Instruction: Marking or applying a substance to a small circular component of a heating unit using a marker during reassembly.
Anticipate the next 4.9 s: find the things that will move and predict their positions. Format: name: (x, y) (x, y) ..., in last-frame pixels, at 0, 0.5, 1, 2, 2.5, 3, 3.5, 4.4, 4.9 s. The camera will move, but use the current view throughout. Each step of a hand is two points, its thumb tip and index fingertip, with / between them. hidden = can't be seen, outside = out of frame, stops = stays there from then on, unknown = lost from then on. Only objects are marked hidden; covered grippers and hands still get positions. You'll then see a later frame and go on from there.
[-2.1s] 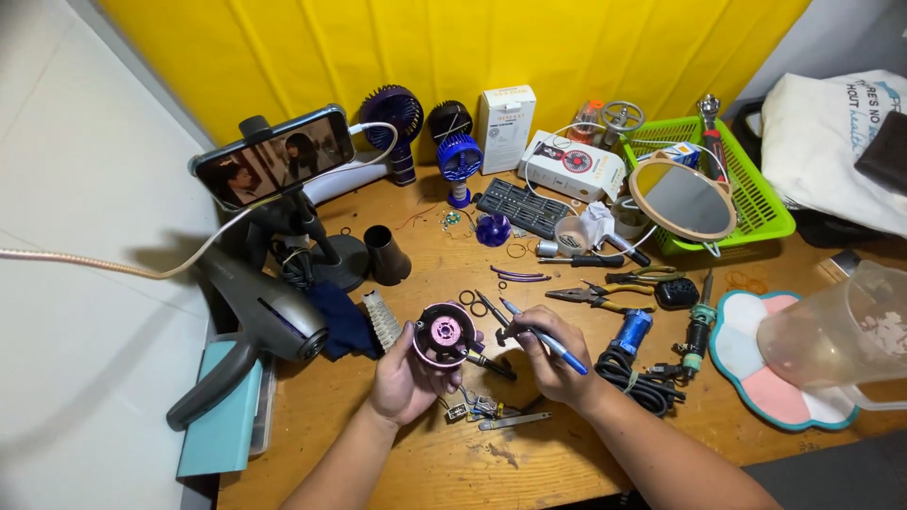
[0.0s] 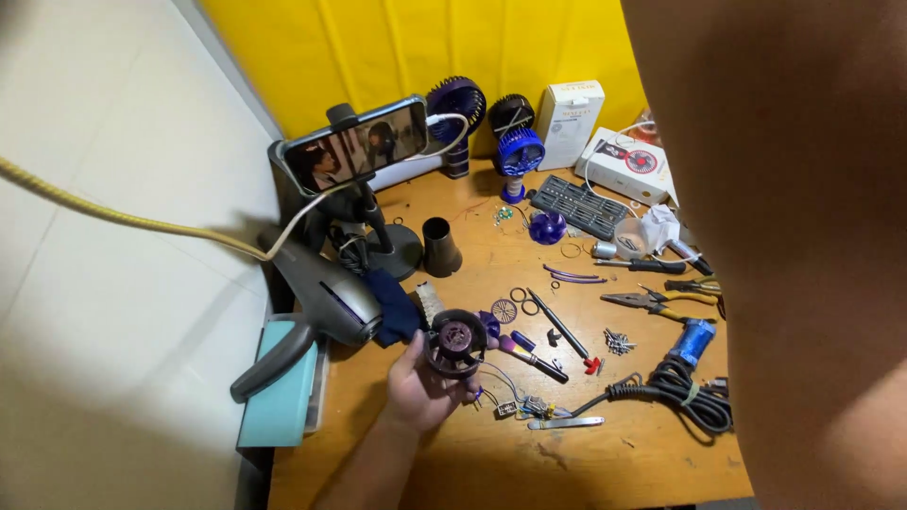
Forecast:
purple cylindrical motor housing: (456, 343) (468, 340) (501, 337) (488, 337) (494, 332) (511, 329) (519, 325) (523, 335) (537, 344)
blue and silver marker: hidden (624, 322) (597, 351) (593, 365) (601, 362) (591, 316) (572, 327) (609, 326) (600, 341)
left hand: (421, 333)/(471, 332) (424, 318)/(482, 320) (464, 316)/(512, 317) (452, 323)/(503, 304) (470, 337)/(489, 296) (544, 363)/(491, 303) (530, 359)/(494, 317) (543, 374)/(489, 320) (550, 387)/(512, 333)

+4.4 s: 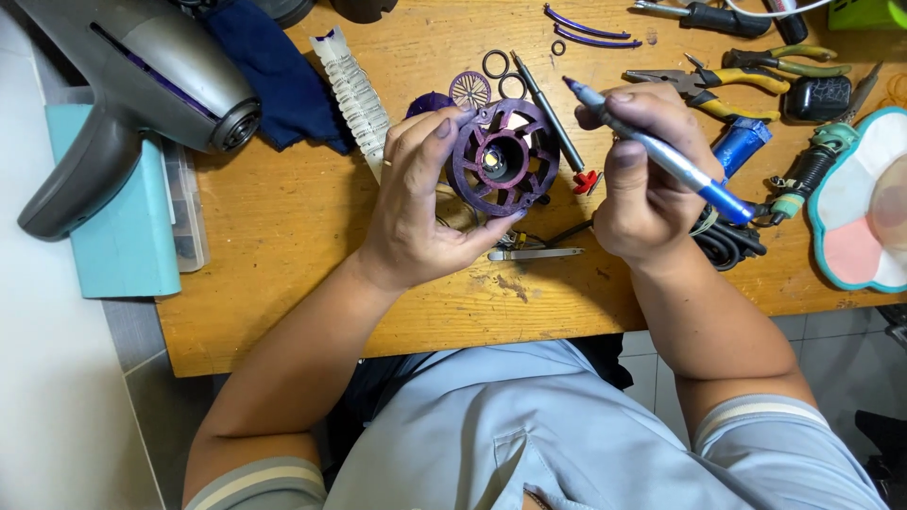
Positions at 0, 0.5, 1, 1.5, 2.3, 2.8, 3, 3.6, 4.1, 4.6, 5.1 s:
purple cylindrical motor housing: (503, 157) (528, 169) (524, 173) (473, 126) hidden hidden hidden (430, 49) stops
blue and silver marker: (659, 150) (640, 179) (628, 197) (681, 143) (641, 142) (627, 143) (619, 142) (603, 137) (606, 136) (620, 172) (607, 187)
small round purple spoked grille: (469, 91) (469, 91) (469, 91) (469, 91) (469, 91) (469, 91) (472, 92) (481, 96) (488, 99) (512, 138) (508, 169)
left hand: (522, 203)/(446, 131) (528, 221)/(485, 156) (527, 218)/(468, 151) (477, 173)/(398, 79) unknown
right hand: (628, 142)/(614, 106) (611, 171)/(595, 129) (589, 194)/(588, 166) (656, 124)/(645, 100) (611, 121)/(606, 100) (596, 121)/(586, 108) (587, 123)/(581, 110) (567, 130)/(563, 119) (571, 127)/(566, 115) (596, 179)/(561, 138) (588, 202)/(559, 149)

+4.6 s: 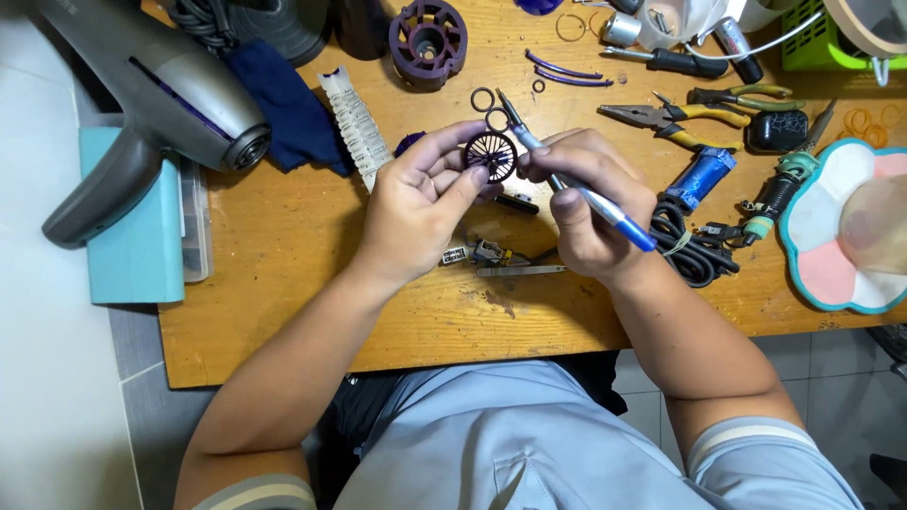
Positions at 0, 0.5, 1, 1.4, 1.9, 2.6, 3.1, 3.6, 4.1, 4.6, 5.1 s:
blue and silver marker: (584, 187) (559, 190) (565, 194) (560, 188) (561, 193) (558, 188) (567, 190) (569, 188) (569, 195) (592, 182) (530, 169)
small round purple spoked grille: (489, 157) (485, 183) (476, 177) (475, 180) (475, 182) (477, 182) (478, 182) (479, 180) (478, 178) (470, 160) hidden
left hand: (485, 171)/(485, 120) (492, 223)/(481, 152) (498, 218)/(470, 159) (497, 216)/(477, 163) (496, 218)/(477, 163) (492, 217)/(478, 160) (491, 219)/(477, 159) (496, 220)/(477, 158) (491, 216)/(476, 154) (479, 199)/(460, 139) (501, 262)/(520, 212)
right hand: (563, 192)/(533, 159) (556, 212)/(533, 168) (562, 213)/(556, 193) (551, 207)/(550, 185) (545, 204)/(542, 190) (548, 201)/(544, 184) (556, 202)/(552, 186) (556, 194)/(554, 179) (552, 204)/(549, 190) (578, 196)/(562, 172) (554, 216)/(501, 138)

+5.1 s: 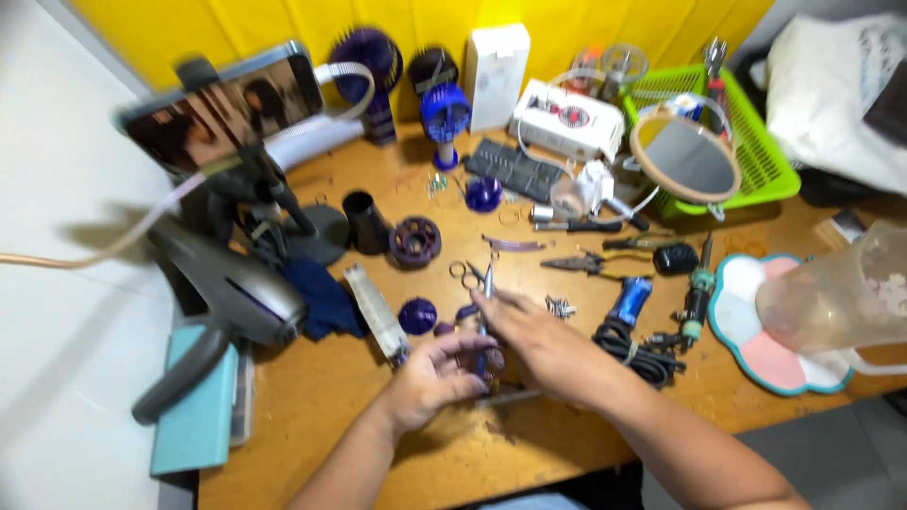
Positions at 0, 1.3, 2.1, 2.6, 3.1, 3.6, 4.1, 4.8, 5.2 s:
blue and silver marker: (485, 309) (489, 302) (489, 302) (489, 302) (465, 283) (516, 303) (506, 319) stops
small round purple spoked grille: hidden (503, 368) (501, 364) (496, 350) (484, 345) (461, 318) stops
left hand: (484, 384)/(494, 344) (500, 388)/(508, 349) (498, 389)/(503, 345) (497, 378)/(496, 332) (488, 366)/(482, 324) (469, 344)/(451, 301) stops
right hand: (519, 343)/(468, 293) (834, 95)/(882, 30) unknown

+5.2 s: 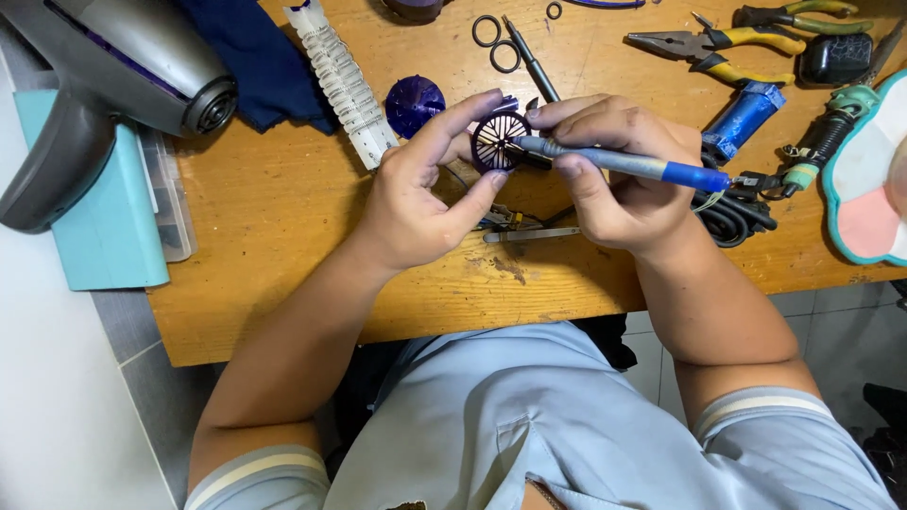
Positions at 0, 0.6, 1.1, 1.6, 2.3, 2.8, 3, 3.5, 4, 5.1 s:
right hand: (561, 153)/(565, 142) (570, 144)/(573, 133) (563, 152)/(564, 140) (556, 167)/(557, 152) (572, 142)/(572, 127) (572, 145)/(574, 122) (576, 141)/(581, 120) (570, 145)/(573, 127) (560, 149)/(566, 125) (560, 156)/(563, 139)

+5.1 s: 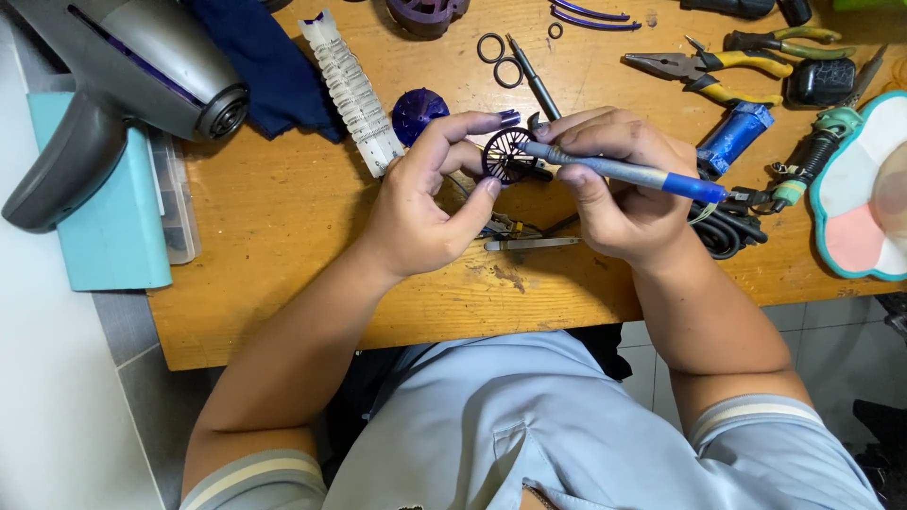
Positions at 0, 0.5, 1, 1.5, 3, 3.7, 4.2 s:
right hand: (563, 165)/(565, 149) (564, 162)/(565, 151) (575, 157)/(572, 148) (576, 157)/(575, 146) (572, 170)/(572, 166) stops

